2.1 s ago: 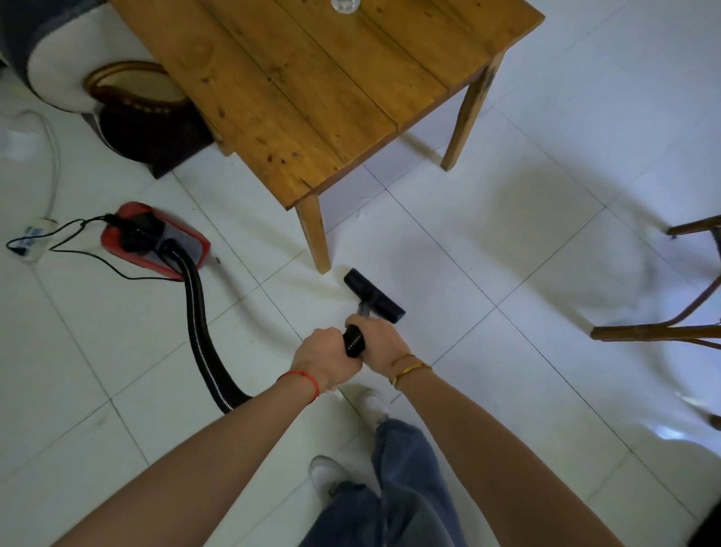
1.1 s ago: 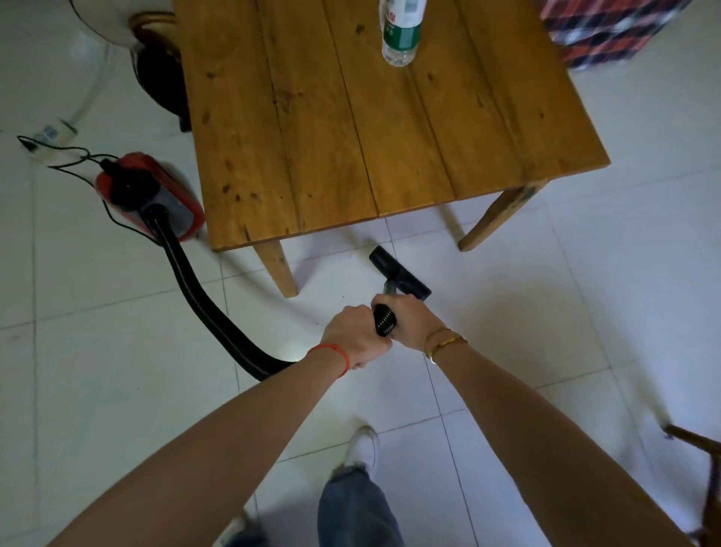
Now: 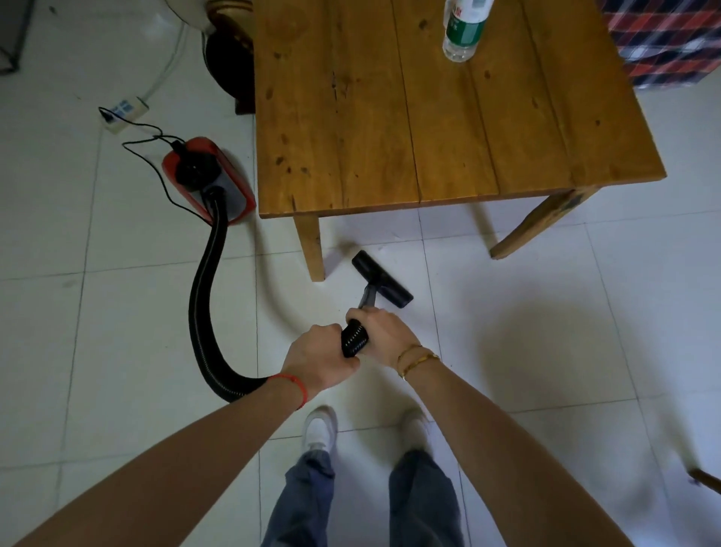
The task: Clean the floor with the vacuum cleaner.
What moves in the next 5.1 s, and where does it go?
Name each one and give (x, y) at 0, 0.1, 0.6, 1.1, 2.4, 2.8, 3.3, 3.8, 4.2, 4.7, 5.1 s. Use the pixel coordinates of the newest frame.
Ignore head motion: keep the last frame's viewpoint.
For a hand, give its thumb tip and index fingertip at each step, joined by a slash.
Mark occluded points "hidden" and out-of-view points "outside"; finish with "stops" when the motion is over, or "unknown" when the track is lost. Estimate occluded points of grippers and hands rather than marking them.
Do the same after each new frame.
black vacuum hose with wand and floor nozzle: (355, 335) (367, 328) (410, 291) (418, 264) (413, 270) (440, 255) (396, 272) (340, 291) (376, 269) (424, 224) (421, 221)
left hand: (348, 356)/(341, 351) (362, 349)/(353, 343) (406, 307)/(399, 303) (410, 279)/(406, 273) (399, 281)/(401, 273) (425, 265)/(427, 256) (385, 288)/(384, 281) (335, 308)/(331, 300) (368, 287)/(366, 282) (418, 241)/(414, 236) (415, 237)/(411, 232)
right hand: (357, 341)/(355, 327) (368, 334)/(366, 320) (408, 294)/(410, 281) (419, 264)/(421, 246) (418, 265)/(425, 255) (445, 251)/(449, 242) (399, 267)/(401, 256) (347, 284)/(348, 274) (381, 262)/(379, 253) (425, 220)/(425, 216) (423, 217)/(422, 213)

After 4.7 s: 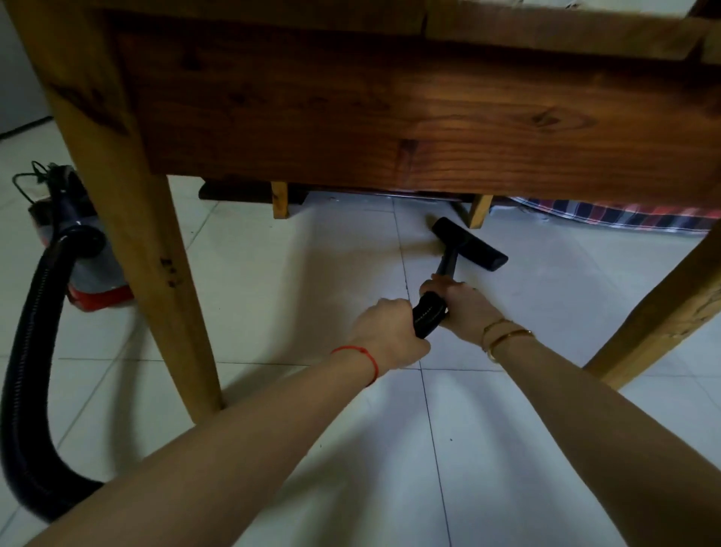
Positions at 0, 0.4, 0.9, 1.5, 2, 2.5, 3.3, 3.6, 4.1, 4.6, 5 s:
black vacuum hose with wand and floor nozzle: (428, 312) (423, 306) (311, 365) (246, 410) (321, 315) (325, 308) outside outside outside (371, 450) (415, 433)
left hand: (418, 340)/(409, 329) (411, 332)/(403, 322) (289, 411)/(285, 399) (214, 474)/(205, 465) (314, 347)/(307, 337) (317, 335)/(308, 325) outside outside outside (326, 491)/(331, 455) (375, 459)/(381, 432)
right hand: (429, 313)/(428, 304) (426, 307)/(423, 298) (325, 360)/(316, 345) (259, 400)/(249, 379) (332, 313)/(317, 300) (334, 308)/(324, 298) (176, 537)/(158, 486) outside (200, 531)/(204, 484) (392, 444)/(397, 407) (436, 427)/(435, 395)

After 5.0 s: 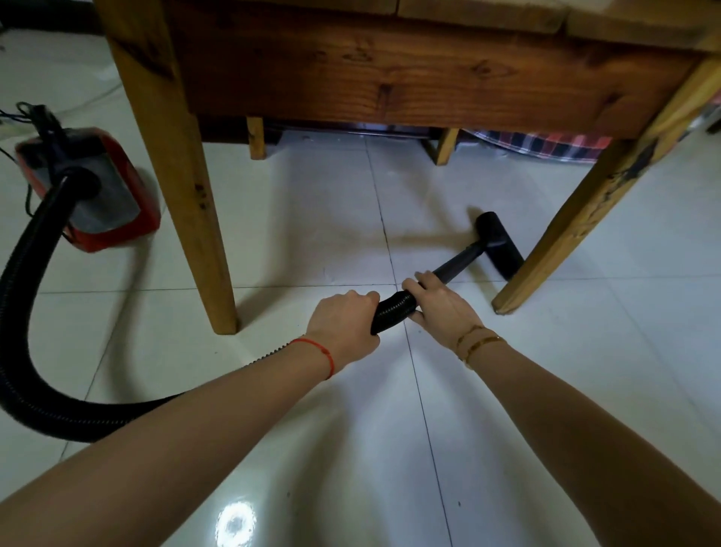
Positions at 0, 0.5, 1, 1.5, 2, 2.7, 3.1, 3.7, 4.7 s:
black vacuum hose with wand and floor nozzle: (393, 310) (302, 342) (202, 384) (340, 330) (392, 287) (277, 343) (208, 381) (52, 375) (156, 213)
left hand: (367, 323)/(370, 307) (267, 368)/(271, 347) (156, 415)/(160, 397) (308, 351)/(307, 336) (366, 300)/(364, 288) (246, 367)/(242, 351) (154, 416)/(153, 393) outside (38, 187)/(41, 189)
right hand: (408, 308)/(407, 288) (329, 337)/(330, 316) (245, 374)/(239, 349) (360, 329)/(356, 310) (409, 287)/(400, 269) (298, 338)/(297, 318) (241, 363)/(238, 338) (156, 374)/(128, 363) (205, 240)/(189, 236)

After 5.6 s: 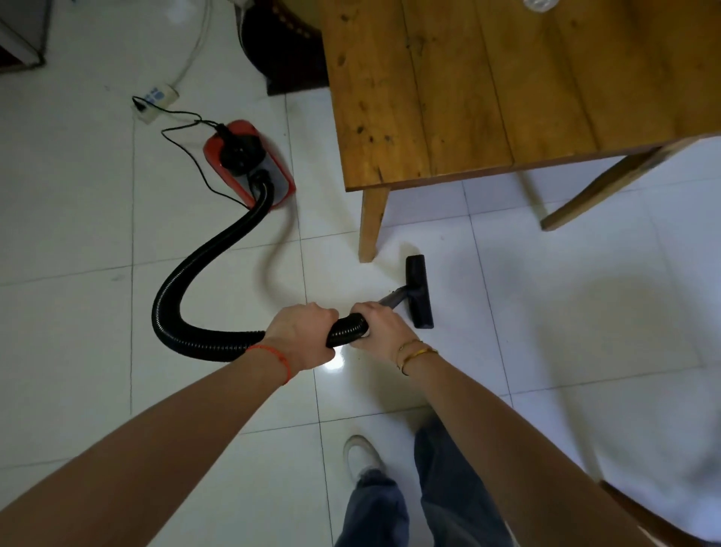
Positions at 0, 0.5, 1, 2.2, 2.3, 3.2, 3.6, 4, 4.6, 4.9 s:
black vacuum hose with wand and floor nozzle: (348, 328) (481, 288) (533, 258) (230, 296) (231, 290) (283, 263) (166, 229) (119, 200) (189, 140) (215, 102)
left hand: (328, 339)/(329, 327) (470, 293)/(466, 280) (528, 259)/(523, 246) (199, 298)/(205, 290) (198, 292)/(206, 284) (255, 257)/(261, 252) (132, 224)/(132, 219) (88, 202)/(76, 191) (167, 135)/(168, 138) (204, 101)/(202, 105)
right hand: (353, 341)/(355, 325) (478, 304)/(480, 291) (524, 274)/(525, 263) (232, 309)/(244, 296) (232, 304)/(243, 292) (283, 280)/(291, 268) (176, 248)/(182, 238) (135, 219)/(139, 209) (201, 158)/(202, 151) (230, 114)/(224, 111)

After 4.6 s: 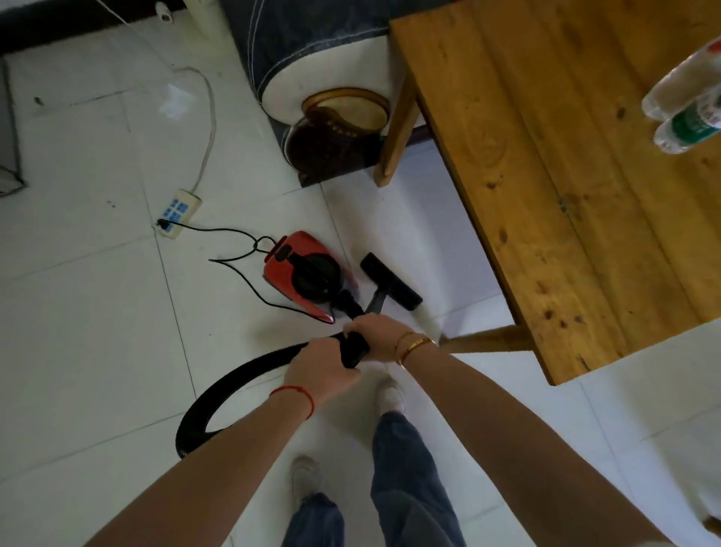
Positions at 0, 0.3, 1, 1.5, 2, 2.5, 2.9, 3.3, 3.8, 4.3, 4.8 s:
black vacuum hose with wand and floor nozzle: (353, 347) (361, 292) (351, 236) (346, 284) (362, 261) (362, 271) (322, 332) (334, 357) (411, 327) (385, 338) (323, 375)
left hand: (353, 367)/(347, 364) (367, 307)/(363, 310) (362, 248)/(358, 255) (355, 299)/(349, 301) (365, 277)/(357, 279) (359, 287)/(348, 284) (307, 345)/(309, 339) (318, 372)/(315, 367) (400, 339)/(393, 334) (371, 351)/(367, 347) (301, 389)/(305, 374)
right hand: (357, 354)/(351, 343) (367, 292)/(361, 290) (355, 235)/(349, 234) (346, 294)/(344, 283) (361, 268)/(361, 259) (360, 281)/(365, 269) (318, 338)/(324, 326) (326, 366)/(335, 350) (401, 336)/(409, 323) (374, 346)/(381, 333) (311, 380)/(324, 365)

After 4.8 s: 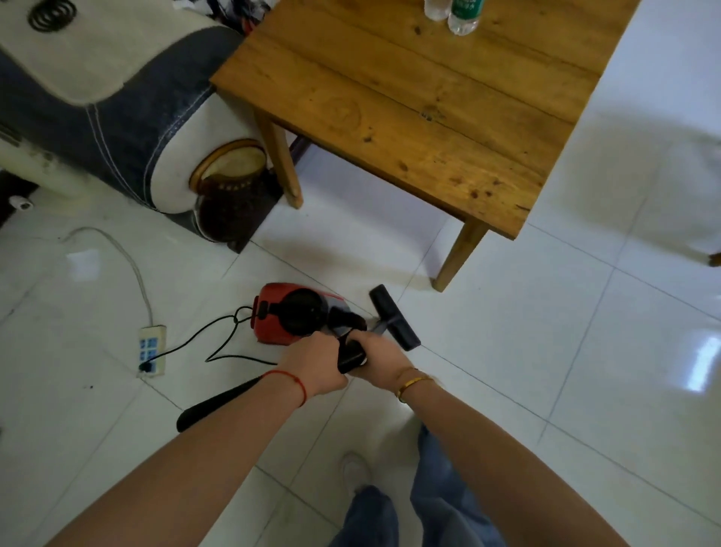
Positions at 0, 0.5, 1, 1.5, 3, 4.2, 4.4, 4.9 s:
black vacuum hose with wand and floor nozzle: (351, 355) (408, 371) (496, 362) (552, 348) (541, 342) (615, 222) (605, 243) (551, 307)
left hand: (341, 373)/(337, 363) (400, 389)/(395, 380) (496, 379)/(495, 372) (559, 362)/(546, 354) (546, 358)/(542, 359) (625, 236)/(614, 226) (617, 258)/(603, 248) (555, 327)/(545, 307)
right hand: (347, 368)/(349, 351) (397, 382)/(402, 363) (479, 372)/(481, 357) (538, 361)/(539, 345) (528, 347)/(526, 334) (605, 229)/(602, 217) (596, 251)/(591, 238) (537, 316)/(538, 302)

